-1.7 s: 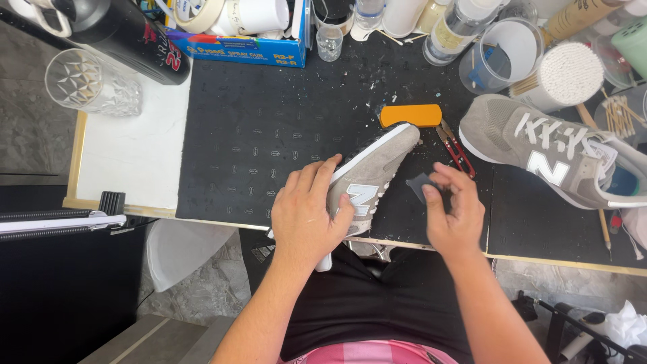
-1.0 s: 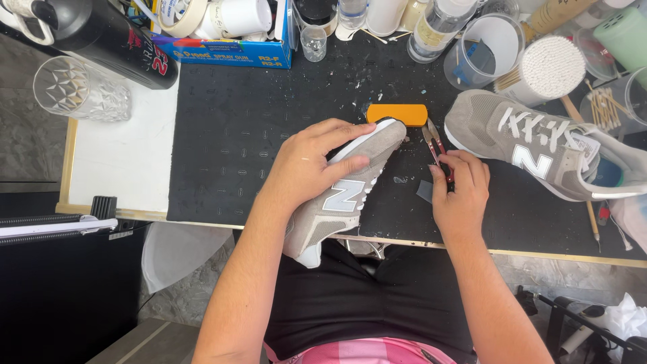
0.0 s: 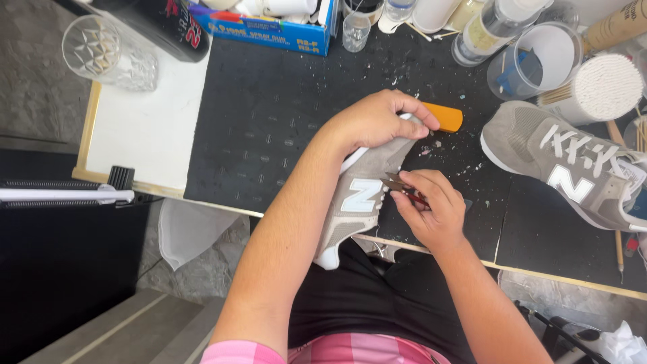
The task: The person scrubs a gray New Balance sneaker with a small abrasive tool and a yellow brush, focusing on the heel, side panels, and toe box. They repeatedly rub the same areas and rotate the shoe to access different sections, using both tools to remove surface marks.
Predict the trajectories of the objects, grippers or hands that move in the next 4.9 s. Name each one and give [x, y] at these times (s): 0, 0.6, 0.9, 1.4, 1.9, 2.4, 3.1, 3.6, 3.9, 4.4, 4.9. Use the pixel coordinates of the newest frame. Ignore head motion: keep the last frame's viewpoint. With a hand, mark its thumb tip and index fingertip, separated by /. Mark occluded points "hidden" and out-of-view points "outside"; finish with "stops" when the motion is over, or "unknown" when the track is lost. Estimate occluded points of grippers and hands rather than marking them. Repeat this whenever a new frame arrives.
red thread snips: [406, 190] [398, 175] [399, 175] [401, 172] [393, 174] [388, 176] [388, 175] [394, 177] [434, 194] [472, 198] [471, 200]
left hand: [423, 136]/[435, 129] [426, 138]/[438, 129] [428, 138]/[439, 128] [430, 138]/[441, 129] [429, 138]/[441, 130] [427, 137]/[438, 129] [427, 138]/[437, 131] [429, 140]/[439, 130] [437, 92]/[444, 75] [407, 103]/[399, 60] [323, 198]/[301, 147]
right hand: [394, 191]/[404, 175] [391, 176]/[395, 162] [391, 176]/[397, 163] [394, 174]/[399, 162] [385, 176]/[391, 164] [380, 181]/[387, 167] [384, 179]/[388, 164] [387, 185]/[392, 169] [418, 197]/[429, 176] [453, 202]/[465, 185] [453, 203]/[462, 190]

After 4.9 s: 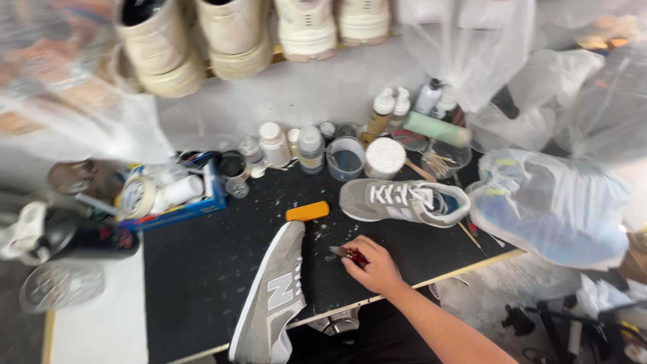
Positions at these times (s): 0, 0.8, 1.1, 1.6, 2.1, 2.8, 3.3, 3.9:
gray New Balance sneaker: [275, 291] [275, 291] [275, 291] [239, 281] [233, 279] stops
red thread snips: [350, 254] [340, 250] [342, 249] [344, 252] [284, 239] [282, 237] [262, 247] [250, 250]
left hand: [193, 328]/[163, 304] [260, 311]/[217, 281] [283, 298]/[243, 273] [261, 292]/[242, 230] [266, 264]/[245, 226] [268, 262]/[247, 227] [272, 278]/[243, 224] [274, 276]/[243, 222]
right hand: [345, 261]/[345, 249] [333, 257]/[330, 242] [333, 253]/[331, 237] [337, 258]/[337, 240] [280, 249]/[275, 235] [278, 247]/[272, 233] [265, 254]/[256, 243] [258, 253]/[249, 245]

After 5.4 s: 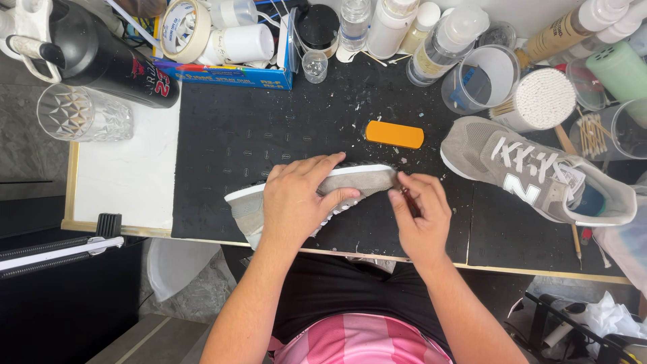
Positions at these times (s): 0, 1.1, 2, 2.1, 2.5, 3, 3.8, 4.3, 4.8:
gray New Balance sneaker: [315, 199] [329, 197] [337, 202] [337, 201] [335, 203] [335, 203] [334, 202] [341, 199] [317, 182]
red thread snips: [408, 197] [363, 197] [367, 198] [371, 197] [373, 200] [368, 202] [368, 202] [442, 185] [414, 185]
left hand: [359, 195]/[340, 154] [325, 195]/[314, 168] [334, 197]/[324, 175] [334, 197]/[325, 175] [331, 194]/[325, 174] [331, 194]/[324, 173] [332, 194]/[325, 174] [345, 247]/[334, 172] [254, 187]/[294, 156]
right hand: [393, 194]/[399, 177] [357, 202]/[357, 185] [367, 204]/[364, 190] [367, 200]/[364, 188] [364, 203]/[365, 188] [359, 202]/[362, 189] [356, 204]/[360, 190] [417, 179]/[422, 166] [404, 192]/[393, 160]

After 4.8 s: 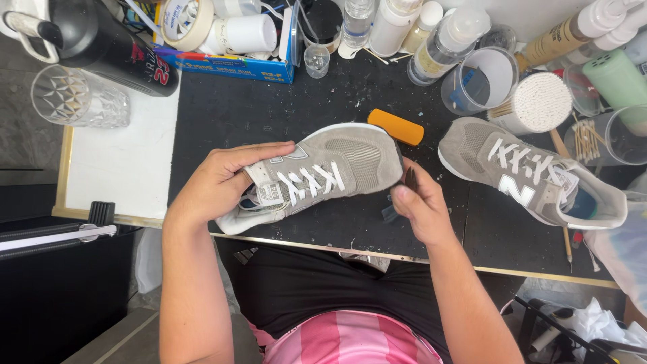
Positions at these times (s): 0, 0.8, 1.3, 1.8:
gray New Balance sneaker: [313, 177] [315, 187] [323, 190] [295, 172]
red thread snips: [410, 182] [416, 181] [423, 184] [425, 163]
left hand: [251, 181]/[291, 150] [255, 190]/[299, 162] [259, 203]/[303, 175] [254, 202]/[285, 169]
right hand: [400, 189]/[390, 157] [400, 196]/[395, 152] [403, 200]/[407, 166] [415, 191]/[417, 171]

